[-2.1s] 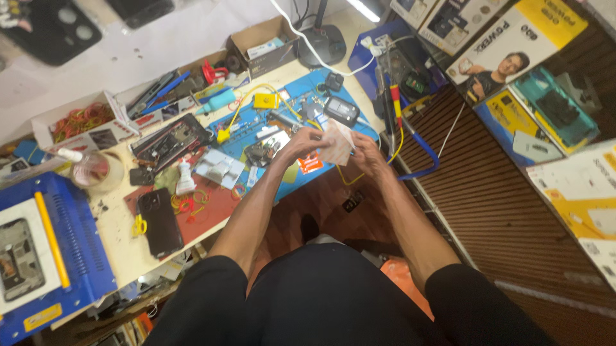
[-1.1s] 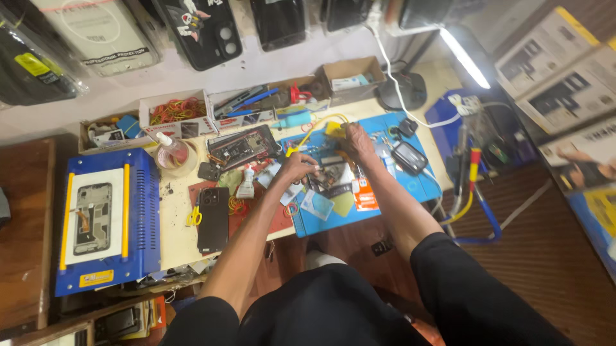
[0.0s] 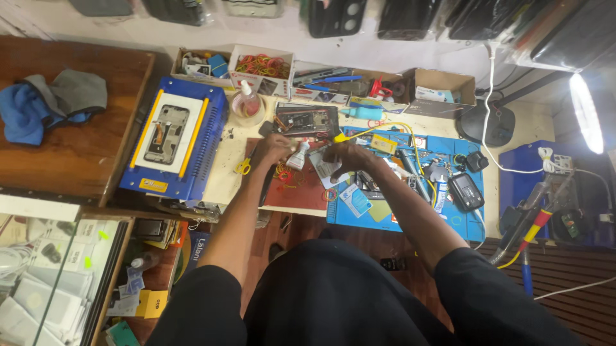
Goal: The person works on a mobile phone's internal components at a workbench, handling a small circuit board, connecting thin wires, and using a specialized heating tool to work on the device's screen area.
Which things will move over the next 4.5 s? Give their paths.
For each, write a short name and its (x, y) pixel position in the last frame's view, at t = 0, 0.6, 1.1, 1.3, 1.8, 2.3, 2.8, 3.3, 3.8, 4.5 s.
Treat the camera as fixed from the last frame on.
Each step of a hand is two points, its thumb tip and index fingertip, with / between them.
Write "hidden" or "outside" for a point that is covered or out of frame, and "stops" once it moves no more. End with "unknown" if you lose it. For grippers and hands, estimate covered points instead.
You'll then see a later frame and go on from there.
small white plug adapter: (343, 141) (330, 145) (334, 148) (332, 147) (333, 157) (388, 150) (343, 112) (230, 91) (178, 82) (186, 77)
left hand: (293, 150)/(288, 146) (318, 147)/(319, 135) (322, 152)/(322, 144) (320, 150)/(320, 143) (331, 141)/(330, 135) (385, 145)/(385, 146) (330, 97)/(327, 99) (196, 81)/(200, 78) (142, 63)/(140, 60) (147, 54)/(143, 49)
right hand: (332, 179)/(326, 160) (330, 165)/(332, 152) (331, 156)/(333, 151) (331, 155)/(328, 152) (329, 157)/(330, 145) (399, 151)/(394, 144) (336, 105)/(339, 99) (210, 82)/(211, 70) (204, 60)/(200, 62) (172, 51)/(174, 24)

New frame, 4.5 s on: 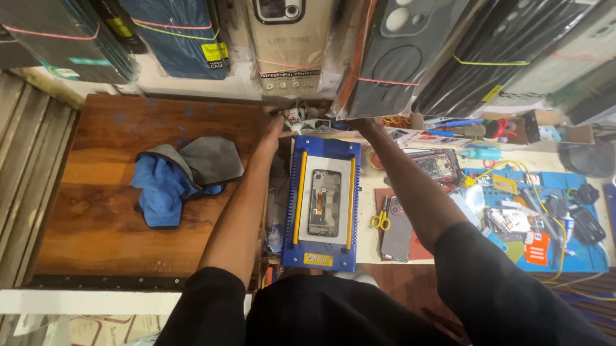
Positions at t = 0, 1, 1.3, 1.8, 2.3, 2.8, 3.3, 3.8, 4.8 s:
left hand: (288, 111)/(280, 106) (278, 94)/(273, 90) (291, 94)/(276, 90) (298, 97)/(296, 99) (370, 120)/(366, 118) (383, 147)/(369, 143) (301, 170)/(296, 176) (259, 191)/(257, 199) (292, 188)/(290, 196)
right hand: (335, 112)/(342, 89) (360, 97)/(362, 87) (356, 100)/(358, 89) (356, 106)/(359, 101) (405, 134)/(407, 126) (471, 172)/(469, 166) (408, 194)/(406, 187) (338, 200)/(334, 191) (344, 211)/(347, 197)

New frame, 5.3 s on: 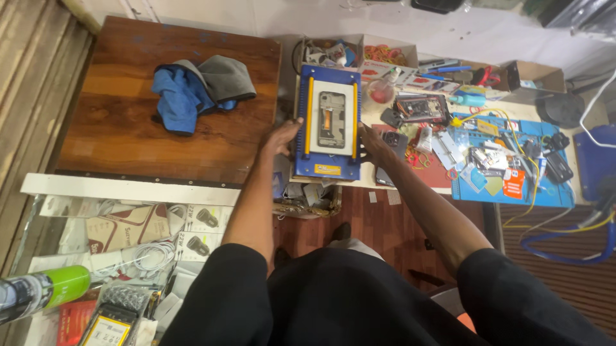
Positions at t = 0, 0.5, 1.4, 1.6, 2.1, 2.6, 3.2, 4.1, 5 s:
blue screen heating machine: (329, 122) (327, 124) (325, 110) stops
small white sachet: hidden hidden hidden hidden hidden (320, 205) (367, 229) (445, 183) (487, 217)
left hand: (301, 117)/(299, 123) (297, 119)/(292, 129) (285, 162)/(295, 176) (302, 177)/(307, 183) (312, 173)/(315, 179) (314, 199)/(319, 194) (371, 221)/(373, 221) (444, 178)/(435, 178) (467, 150)/(472, 151)
right hand: (359, 124)/(350, 127) (360, 126)/(351, 131) (330, 181)/(330, 180) (330, 181)/(330, 183) (330, 180)/(325, 180) (327, 210)/(327, 210) (382, 209)/(385, 208) (450, 160)/(451, 166) (499, 166)/(496, 173)

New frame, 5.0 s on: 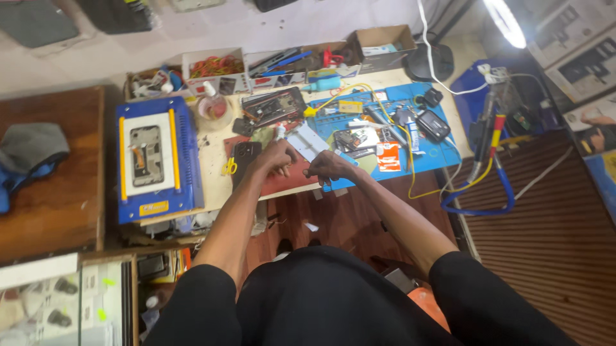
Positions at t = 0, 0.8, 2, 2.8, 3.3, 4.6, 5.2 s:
small yellow box with yellow cable: (350, 107) (350, 107) (372, 91) stops
orange and white packet: (388, 157) (388, 157) (388, 157) (388, 157) (388, 157) (379, 164) (382, 121)
left hand: (286, 162)/(295, 160) (314, 118)/(316, 112) (334, 92)/(334, 90) (356, 99)/(359, 92) (366, 124)/(365, 122) (379, 147)/(380, 144) (383, 119)/(384, 115)
right hand: (307, 173)/(313, 178) (363, 153)/(363, 148) (388, 91)/(385, 81) (369, 98)/(367, 94) (389, 135)/(385, 134) (388, 163)/(403, 160) (399, 130)/(398, 127)

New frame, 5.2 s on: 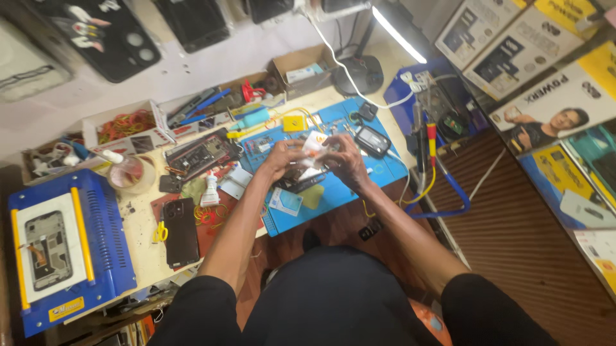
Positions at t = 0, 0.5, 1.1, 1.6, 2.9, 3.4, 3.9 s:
orange and white packet: (314, 148) (299, 148) (288, 161) (275, 155) (242, 168) (225, 180) (242, 160)
left hand: (308, 152)/(309, 146) (291, 148)/(292, 144) (281, 156)/(279, 150) (267, 152)/(268, 145) (234, 172)/(231, 162) (215, 182)/(214, 172) (236, 159)/(237, 152)
right hand: (323, 164)/(320, 162) (303, 146)/(304, 140) (298, 152)/(300, 140) (397, 262)/(379, 260) (273, 169)/(284, 168) (283, 158)/(288, 157) (314, 127)/(312, 123)

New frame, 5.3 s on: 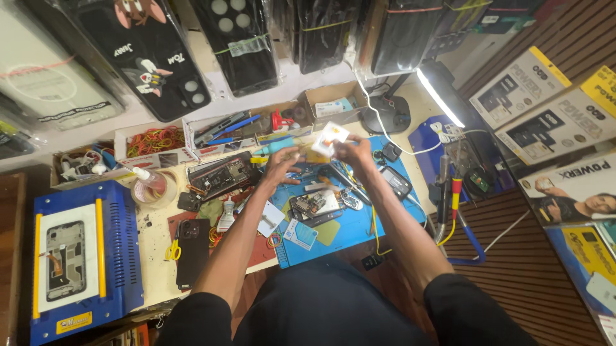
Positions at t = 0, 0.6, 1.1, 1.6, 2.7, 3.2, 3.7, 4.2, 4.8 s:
orange and white packet: (330, 139) (335, 106) stops
black power bank with white cord: (396, 183) (396, 183) (396, 183) (400, 185) (430, 225) (448, 280) (452, 309) (524, 290) (524, 226)
left hand: (297, 155)/(297, 148) (308, 168)/(308, 162) (361, 193)/(364, 181) (366, 190)/(368, 179) (426, 216)/(426, 202) (440, 260)/(453, 254) (460, 288)/(454, 282) (476, 247)/(478, 245) (482, 217)/(478, 206)
right hand: (338, 142)/(343, 139) (358, 145)/(354, 140) (403, 197)/(411, 180) (396, 203)/(415, 183) (459, 261)/(457, 250) (465, 271)/(452, 268) (447, 321)/(452, 298) (520, 295)/(528, 281) (495, 230)/(526, 219)

